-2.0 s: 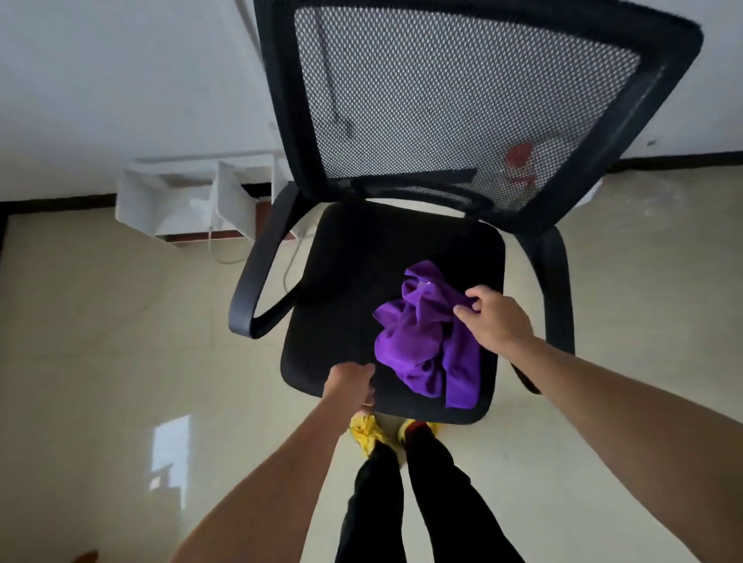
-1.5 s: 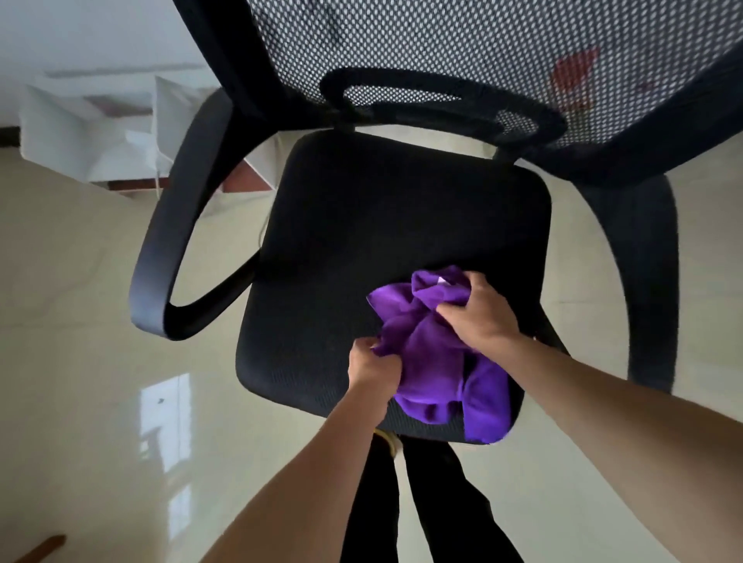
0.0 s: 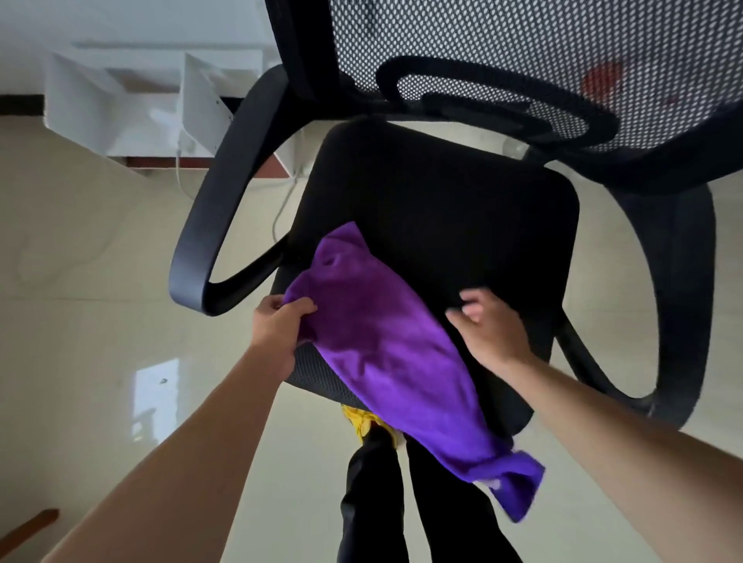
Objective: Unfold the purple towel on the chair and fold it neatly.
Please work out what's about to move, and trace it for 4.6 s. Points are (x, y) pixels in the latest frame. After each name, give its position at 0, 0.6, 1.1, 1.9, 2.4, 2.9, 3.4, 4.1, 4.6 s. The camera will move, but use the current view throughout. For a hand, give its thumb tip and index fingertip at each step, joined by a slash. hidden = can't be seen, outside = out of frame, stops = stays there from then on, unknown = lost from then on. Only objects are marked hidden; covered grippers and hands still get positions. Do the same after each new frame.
purple towel: (401, 362) (439, 318) (457, 302) (436, 286) (445, 268) (441, 295) (433, 284) (437, 276) (432, 294)
left hand: (315, 308)/(301, 303) (307, 255)/(322, 239) (400, 265)/(384, 278) (384, 185)/(367, 188) (377, 216)/(366, 225) (340, 311)/(322, 316) (381, 180)/(368, 188) (354, 288)/(333, 307) (348, 317)/(341, 324)
right hand: (448, 311)/(460, 297) (535, 270)/(537, 260) (511, 260)/(519, 272) (535, 218)/(541, 233) (539, 226)/(531, 253) (531, 345)/(530, 355) (541, 227)/(540, 254) (505, 326)/(514, 341) (502, 381)/(499, 385)

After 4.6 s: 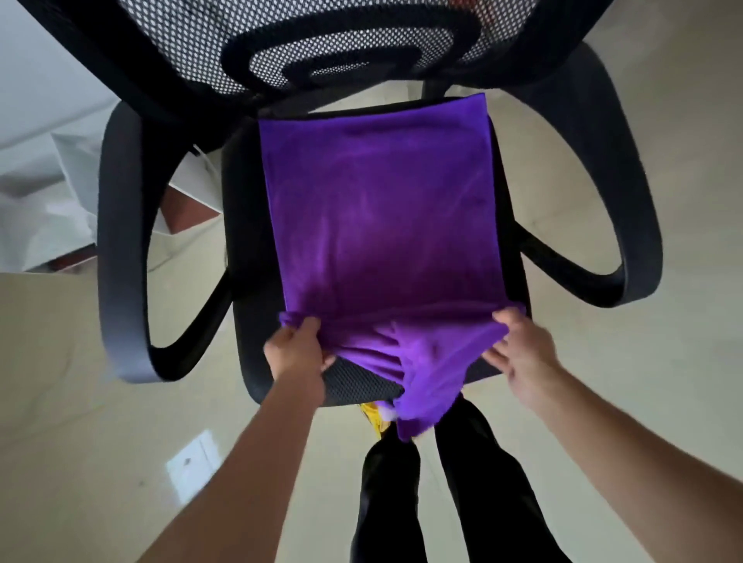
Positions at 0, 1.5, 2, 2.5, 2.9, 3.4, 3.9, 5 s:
purple towel: (389, 261) (418, 402) (428, 487) outside (456, 486) (399, 320) (393, 292) (395, 291)
left hand: (318, 319)/(313, 329) (337, 559)/(334, 538) outside outside (300, 535)/(276, 541) (245, 243)/(251, 242) (280, 192)/(274, 191) (314, 383)/(284, 400)
right hand: (490, 313)/(489, 319) (536, 527)/(557, 553) outside outside (634, 452)/(641, 432) (544, 210)/(538, 223) (490, 172)/(491, 186) (502, 349)/(513, 368)

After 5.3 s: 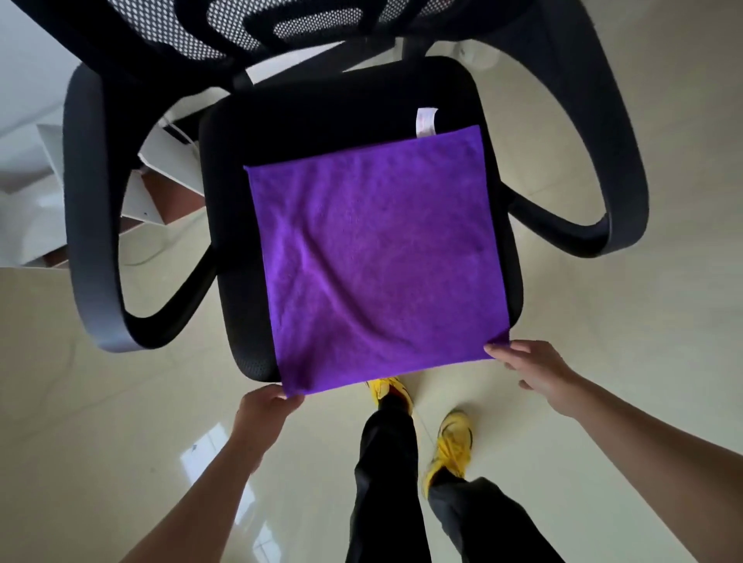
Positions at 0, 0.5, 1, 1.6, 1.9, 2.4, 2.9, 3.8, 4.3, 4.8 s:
purple towel: (381, 261) (397, 314) (407, 338) (384, 269) (379, 265) (380, 265) (390, 272) (404, 287) (316, 301) (321, 303)
left hand: (305, 397)/(296, 407) (301, 458)/(298, 458) (261, 447)/(264, 442) (252, 242)/(251, 241) (270, 217)/(270, 209) (271, 302)/(260, 308) (293, 354)/(282, 361) (358, 349)/(340, 249) (242, 381)/(232, 361) (307, 338)/(301, 284)
right hand: (484, 347)/(500, 367) (531, 387)/(536, 389) (563, 342)/(567, 337) (488, 168)/(484, 181) (457, 167)/(466, 155) (483, 215)/(481, 217) (501, 287)/(514, 307) (483, 270)/(493, 255) (303, 312)/(310, 279) (358, 250)/(350, 249)

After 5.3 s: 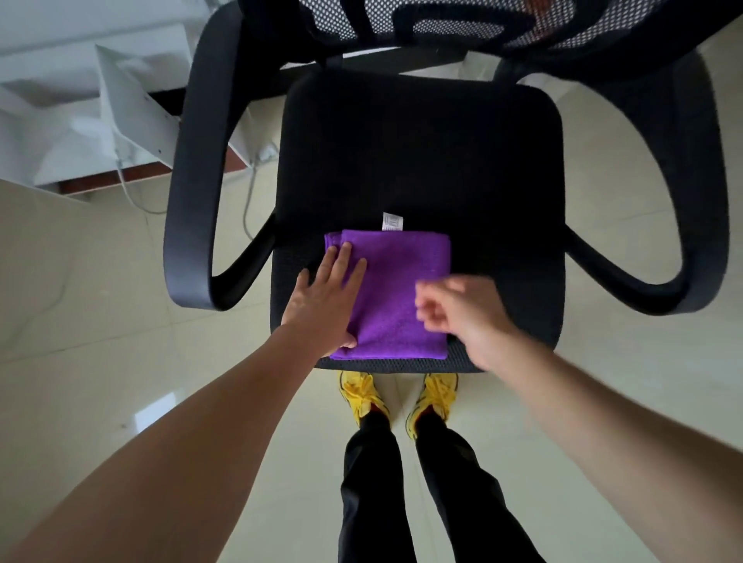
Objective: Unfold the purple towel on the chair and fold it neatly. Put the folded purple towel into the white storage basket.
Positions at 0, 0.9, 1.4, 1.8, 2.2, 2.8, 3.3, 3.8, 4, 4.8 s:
purple towel: (389, 295) (409, 297) (417, 309) (414, 309) (401, 304) (395, 317) (607, 465) outside outside hidden
left hand: (355, 342)/(361, 253) (403, 260)/(410, 263) (429, 247)/(407, 245) (376, 266)/(373, 230) (358, 265)/(372, 263) (359, 273)/(401, 247) (504, 422)/(537, 401) outside outside outside
right hand: (420, 288)/(419, 294) (440, 311)/(456, 309) (438, 354)/(445, 325) (412, 365)/(407, 351) (389, 363)/(390, 351) (403, 349)/(431, 310) (602, 491)/(618, 451) outside outside outside

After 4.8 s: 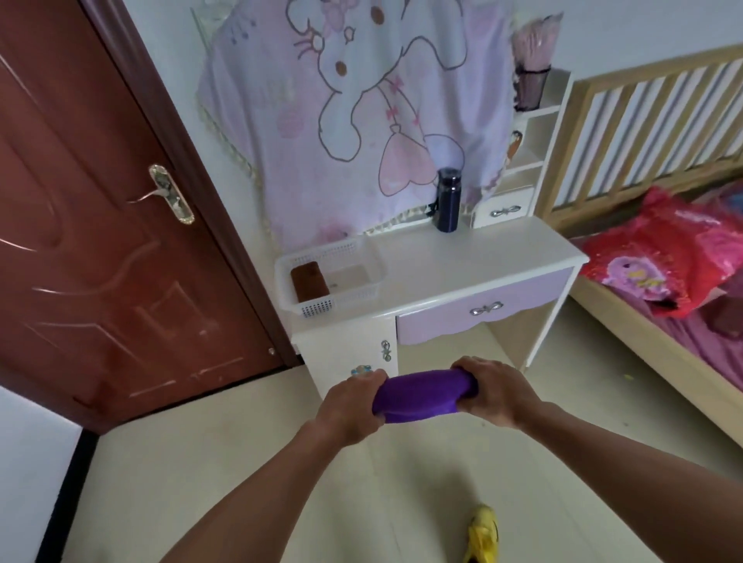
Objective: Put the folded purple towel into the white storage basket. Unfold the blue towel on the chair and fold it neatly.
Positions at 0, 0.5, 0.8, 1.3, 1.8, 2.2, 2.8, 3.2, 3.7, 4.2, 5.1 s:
purple towel: (423, 395) (376, 263) (342, 244) (335, 260) (336, 262) (332, 263) (333, 271) (342, 258) (342, 258) hidden hidden
left hand: (382, 412)/(385, 386) (361, 304)/(354, 286) (340, 272)/(330, 267) (342, 284)/(329, 282) (344, 286)/(329, 284) (341, 291)/(327, 284) (349, 286)/(347, 294) (349, 285)/(344, 299) (378, 468)/(363, 481) outside unknown
right hand: (460, 403)/(451, 377) (396, 259)/(390, 248) (353, 232)/(348, 225) (332, 253)/(328, 255) (328, 260)/(330, 258) (330, 262)/(332, 260) (338, 271)/(320, 270) (337, 261)/(329, 265) (326, 386)/(306, 402) outside unknown

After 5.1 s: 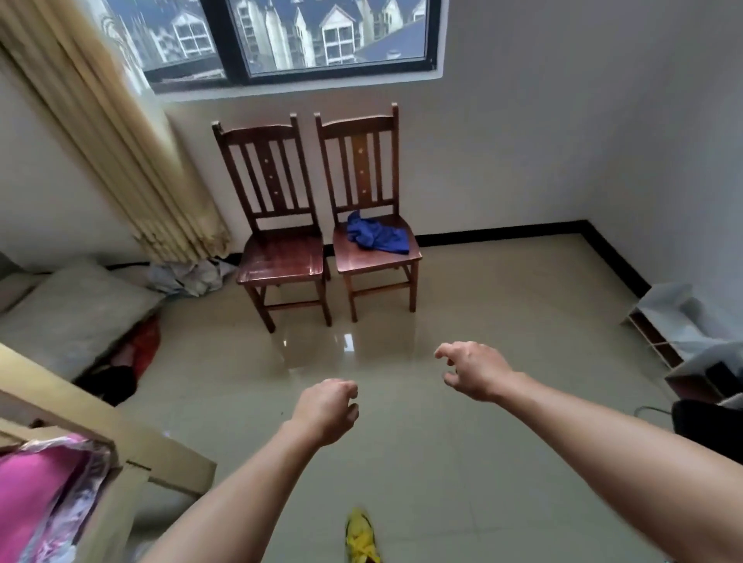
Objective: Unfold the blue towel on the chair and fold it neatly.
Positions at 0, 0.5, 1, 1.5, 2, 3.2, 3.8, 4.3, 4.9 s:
blue towel: (376, 234) (376, 234) (376, 234) (376, 234) (375, 230) (350, 237) (325, 238) (299, 242) (302, 236)
left hand: (358, 400)/(357, 391) (325, 253)/(321, 256) (346, 205)/(344, 209) (350, 204)/(350, 208) (358, 211)/(360, 211) (310, 238)/(312, 237) (292, 255)/(291, 252) (257, 271)/(254, 269) (296, 242)/(296, 242)
right hand: (445, 371)/(434, 353) (392, 247)/(390, 240) (404, 202)/(401, 201) (395, 202)/(393, 203) (393, 221)/(393, 222) (360, 224)/(359, 225) (324, 219)/(326, 220) (272, 224)/(270, 222) (329, 233)/(328, 231)

